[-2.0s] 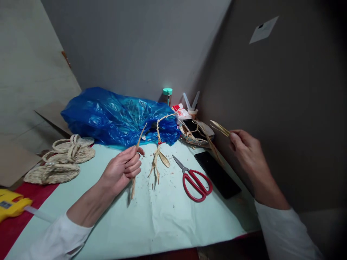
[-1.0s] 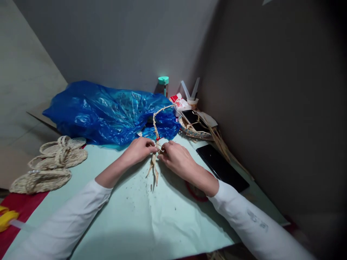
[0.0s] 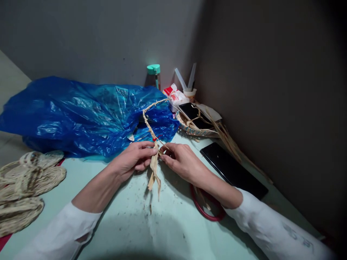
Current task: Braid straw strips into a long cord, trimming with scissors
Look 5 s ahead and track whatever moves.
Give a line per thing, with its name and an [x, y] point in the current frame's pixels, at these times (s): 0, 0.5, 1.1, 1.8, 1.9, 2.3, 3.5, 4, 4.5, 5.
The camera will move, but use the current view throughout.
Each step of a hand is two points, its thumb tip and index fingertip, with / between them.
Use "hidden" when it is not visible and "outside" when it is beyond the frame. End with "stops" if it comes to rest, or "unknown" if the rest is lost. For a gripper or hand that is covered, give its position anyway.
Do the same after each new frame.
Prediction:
straw strip: [152, 173] [146, 174] [145, 173] [142, 179] [143, 181] [144, 181] hidden hidden hidden hidden
left hand: [160, 151]/[159, 149] [160, 150]/[156, 154] [161, 153]/[157, 156] [161, 151]/[160, 151] [161, 152]/[161, 151] [161, 152]/[160, 154] [159, 163]/[160, 161] [157, 147]/[157, 150] [162, 153]/[159, 153] [160, 153]/[156, 160]
right hand: [162, 155]/[162, 159] [168, 155]/[166, 158] [169, 154]/[168, 159] [171, 142]/[166, 151] [167, 148]/[164, 152] [163, 149]/[161, 147] [157, 152]/[159, 157] [161, 152]/[162, 157] [162, 152]/[158, 159] [166, 156]/[163, 154]

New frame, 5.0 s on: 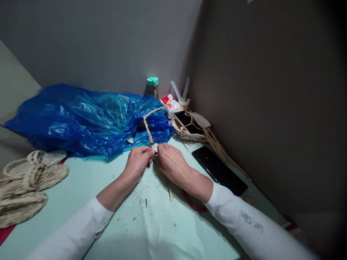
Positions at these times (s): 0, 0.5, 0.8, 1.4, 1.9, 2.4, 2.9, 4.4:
right hand: [162, 157]/[159, 155] [155, 164]/[152, 163] [156, 149]/[154, 153] [155, 154]/[160, 163] [156, 152]/[154, 162] [156, 154]/[157, 157] [157, 155]/[156, 163] [158, 153]/[158, 154]

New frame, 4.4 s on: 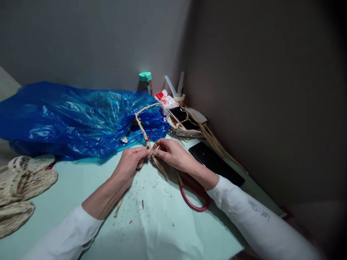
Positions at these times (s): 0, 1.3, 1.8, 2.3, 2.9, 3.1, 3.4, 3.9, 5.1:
straw strip: hidden [213, 129] [192, 178] [179, 183] [187, 184] [189, 185] [191, 182] hidden hidden
left hand: [153, 151]/[150, 158] [153, 150]/[152, 152] [154, 151]/[154, 153] [154, 153]/[153, 154] [156, 153]/[154, 155] [156, 152]/[152, 156] [154, 151]/[150, 157] [153, 155]/[152, 158] [145, 158]/[147, 165]
right hand: [153, 152]/[154, 153] [215, 121]/[210, 124] [164, 144]/[167, 151] [154, 154]/[155, 155] [159, 151]/[156, 153] [157, 153]/[156, 156] [156, 153]/[161, 160] [152, 165]/[148, 161] [152, 155]/[154, 164]

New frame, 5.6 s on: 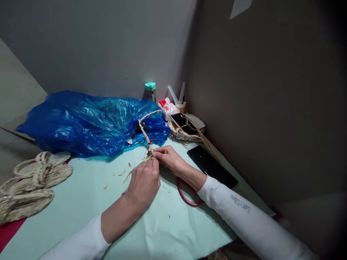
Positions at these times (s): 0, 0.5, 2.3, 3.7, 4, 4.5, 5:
left hand: [155, 166]/[157, 166] [156, 153]/[155, 151] [152, 160]/[152, 159] [157, 157]/[154, 161] [157, 158]/[151, 166] [157, 157]/[153, 163] [156, 155]/[155, 160]
right hand: [152, 154]/[158, 160] [152, 156]/[156, 161] [155, 157]/[156, 165] [156, 160]/[155, 167] [160, 161]/[161, 164] [160, 162]/[160, 163] [207, 138]/[204, 137]

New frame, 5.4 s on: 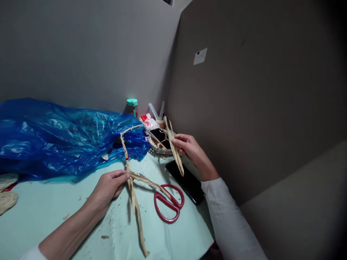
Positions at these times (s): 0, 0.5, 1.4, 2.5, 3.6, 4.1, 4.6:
bunch of straw strips: [173, 146] [145, 179] [140, 190] [185, 128] [184, 156] stops
straw strip: hidden hidden hidden hidden [143, 190] [131, 212] [123, 225]
left hand: [134, 173]/[133, 176] [134, 174]/[133, 174] [134, 174]/[128, 179] [133, 178]/[128, 183] [136, 177]/[135, 177] stops
right hand: [172, 141]/[171, 145] [137, 170]/[140, 174] [133, 178]/[137, 179] [182, 135]/[185, 137] [134, 172]/[136, 176] [130, 183]/[134, 184] [128, 190]/[128, 192]

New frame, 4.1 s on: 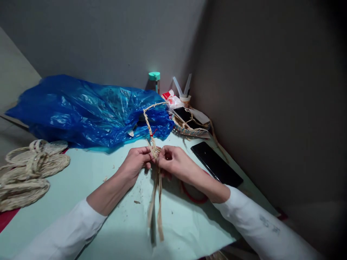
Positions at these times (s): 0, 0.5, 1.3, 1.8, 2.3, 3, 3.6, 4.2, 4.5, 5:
straw strip: [159, 188] [152, 197] [168, 186] [164, 185] [166, 185] hidden hidden hidden hidden hidden
left hand: [160, 156]/[160, 155] [157, 155]/[161, 155] [156, 156]/[160, 155] [157, 152]/[155, 160] [158, 153]/[157, 160] [160, 154]/[161, 154] [158, 153]/[153, 154] [155, 156]/[153, 161] [152, 156]/[150, 164] [153, 166]/[157, 166]
right hand: [157, 161]/[161, 162] [156, 167]/[155, 169] [156, 156]/[159, 155] [160, 154]/[161, 159] [163, 155]/[165, 160] [155, 159]/[156, 159] [155, 150]/[161, 161] [157, 154]/[163, 162] [156, 153]/[159, 165] [152, 154]/[153, 160]

